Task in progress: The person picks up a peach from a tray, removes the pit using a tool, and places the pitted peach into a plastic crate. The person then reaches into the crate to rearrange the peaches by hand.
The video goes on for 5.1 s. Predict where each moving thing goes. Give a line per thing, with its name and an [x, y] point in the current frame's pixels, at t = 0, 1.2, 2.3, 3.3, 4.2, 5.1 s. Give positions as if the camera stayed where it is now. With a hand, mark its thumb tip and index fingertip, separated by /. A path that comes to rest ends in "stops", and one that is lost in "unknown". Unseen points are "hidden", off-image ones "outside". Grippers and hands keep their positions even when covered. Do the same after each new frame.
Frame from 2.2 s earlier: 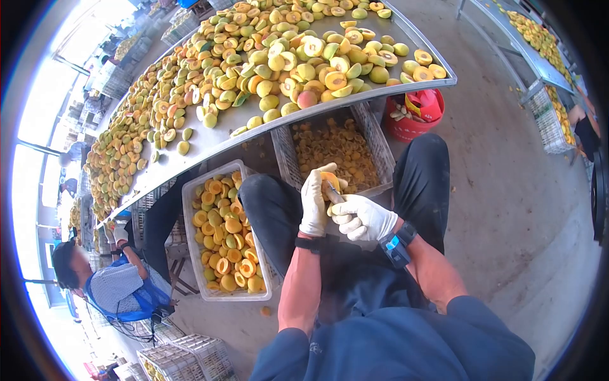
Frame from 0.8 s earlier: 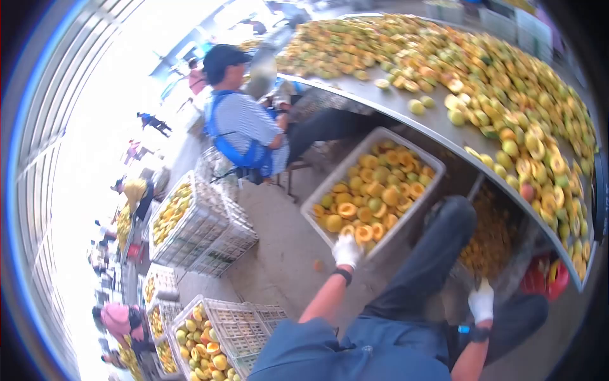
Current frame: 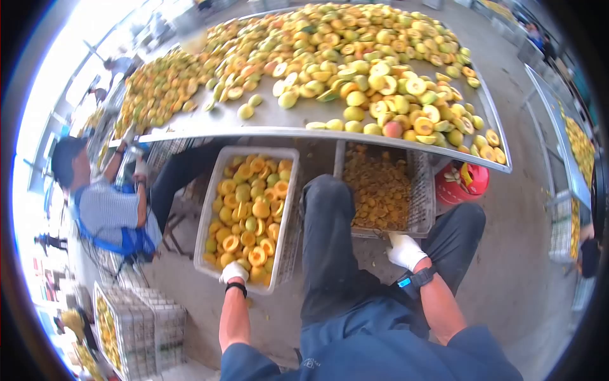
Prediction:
metal pitting tool: [388, 237] hidden [378, 226] [387, 231] [412, 210] [403, 225]
yellow peach half: [335, 125] [338, 117] [377, 212] [385, 213] [387, 194] hidden
left hand: [244, 268]/[239, 266] [340, 111]/[338, 110] [361, 204]/[382, 196] [377, 204]/[386, 199] [392, 194]/[386, 177] [217, 263]/[211, 266]
right hand: [388, 248]/[390, 239] [389, 249]/[388, 246] [381, 240]/[386, 235] [383, 247]/[379, 241] [405, 226]/[401, 220] [397, 237]/[394, 233]

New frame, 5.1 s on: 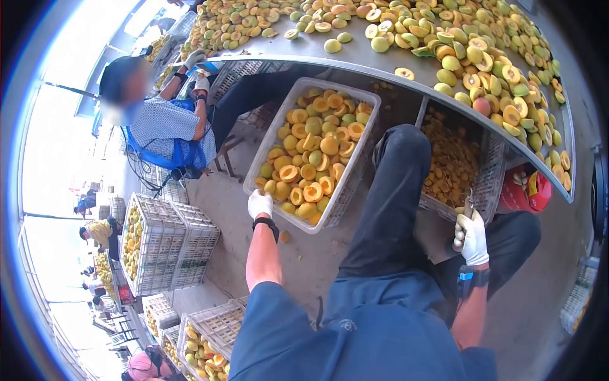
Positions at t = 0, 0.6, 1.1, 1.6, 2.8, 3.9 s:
metal pitting tool: [469, 206] [465, 204] [455, 205] [449, 207] [453, 211] [444, 207]
yellow-green peach half: [404, 73] [404, 73] [404, 73] [411, 77] [448, 189] [449, 192]
left hand: [268, 190]/[262, 192] [276, 190]/[274, 182] [370, 76]/[362, 77] [412, 78]/[404, 73] [445, 169]/[460, 183] [445, 179]/[459, 186]
right hand: [461, 216]/[458, 211] [455, 217]/[454, 213] [447, 216]/[448, 213] [444, 216]/[446, 217] [450, 224]/[456, 220] [442, 217]/[444, 214]

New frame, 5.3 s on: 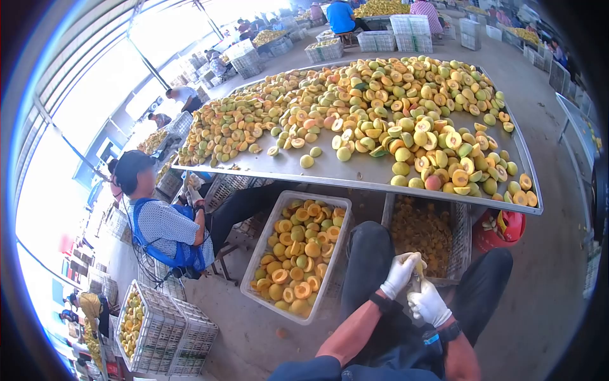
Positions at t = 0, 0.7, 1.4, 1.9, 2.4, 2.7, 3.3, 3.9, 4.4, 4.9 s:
metal pitting tool: [419, 279] [419, 284] [426, 268] [435, 261] [428, 275] [427, 274] [426, 272] [433, 266] [418, 271] [412, 273]
yellow-green peach half: [419, 266] [419, 271] [424, 259] [408, 224] hidden hidden hidden hidden hidden hidden
yellow-green peach half: [399, 181] [399, 181] [399, 181] [399, 181] [399, 181] [399, 181] [398, 180] [409, 187] [411, 259] [409, 264]
left hand: [416, 254]/[422, 262] [420, 262]/[426, 267] [428, 247]/[431, 260] [412, 230]/[407, 215] [279, 288]/[266, 286] [287, 270]/[279, 270] [405, 183]/[395, 180] [404, 179]/[415, 179] [401, 243]/[423, 250] [403, 249]/[421, 258]
right hand: [411, 297]/[411, 289] [413, 301]/[414, 297] [426, 281]/[425, 280] [432, 274]/[434, 272] [426, 279]/[428, 275] [426, 280]/[429, 274] [422, 282]/[427, 278] [431, 277]/[435, 271] [419, 281]/[424, 278] [413, 287]/[417, 283]

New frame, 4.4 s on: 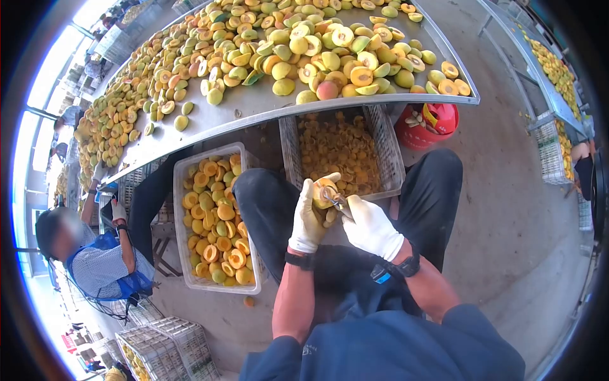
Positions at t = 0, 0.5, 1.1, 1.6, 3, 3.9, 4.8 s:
metal pitting tool: [340, 203] [335, 206] [339, 213] [338, 217] [361, 172] [403, 132] outside
yellow-green peach half: [324, 192] [326, 198] [331, 194] [330, 199] [312, 167] hidden hidden
left hand: [304, 179]/[337, 177] [310, 184]/[339, 186] [322, 183]/[337, 190] [322, 188]/[335, 191] [304, 159]/[311, 148] [235, 261]/[227, 266] [210, 15]/[210, 18]
right hand: [346, 215]/[351, 210] [342, 222]/[345, 215] [340, 232]/[338, 222] [340, 236]/[339, 230] [364, 184]/[362, 179] [405, 156]/[401, 148] outside

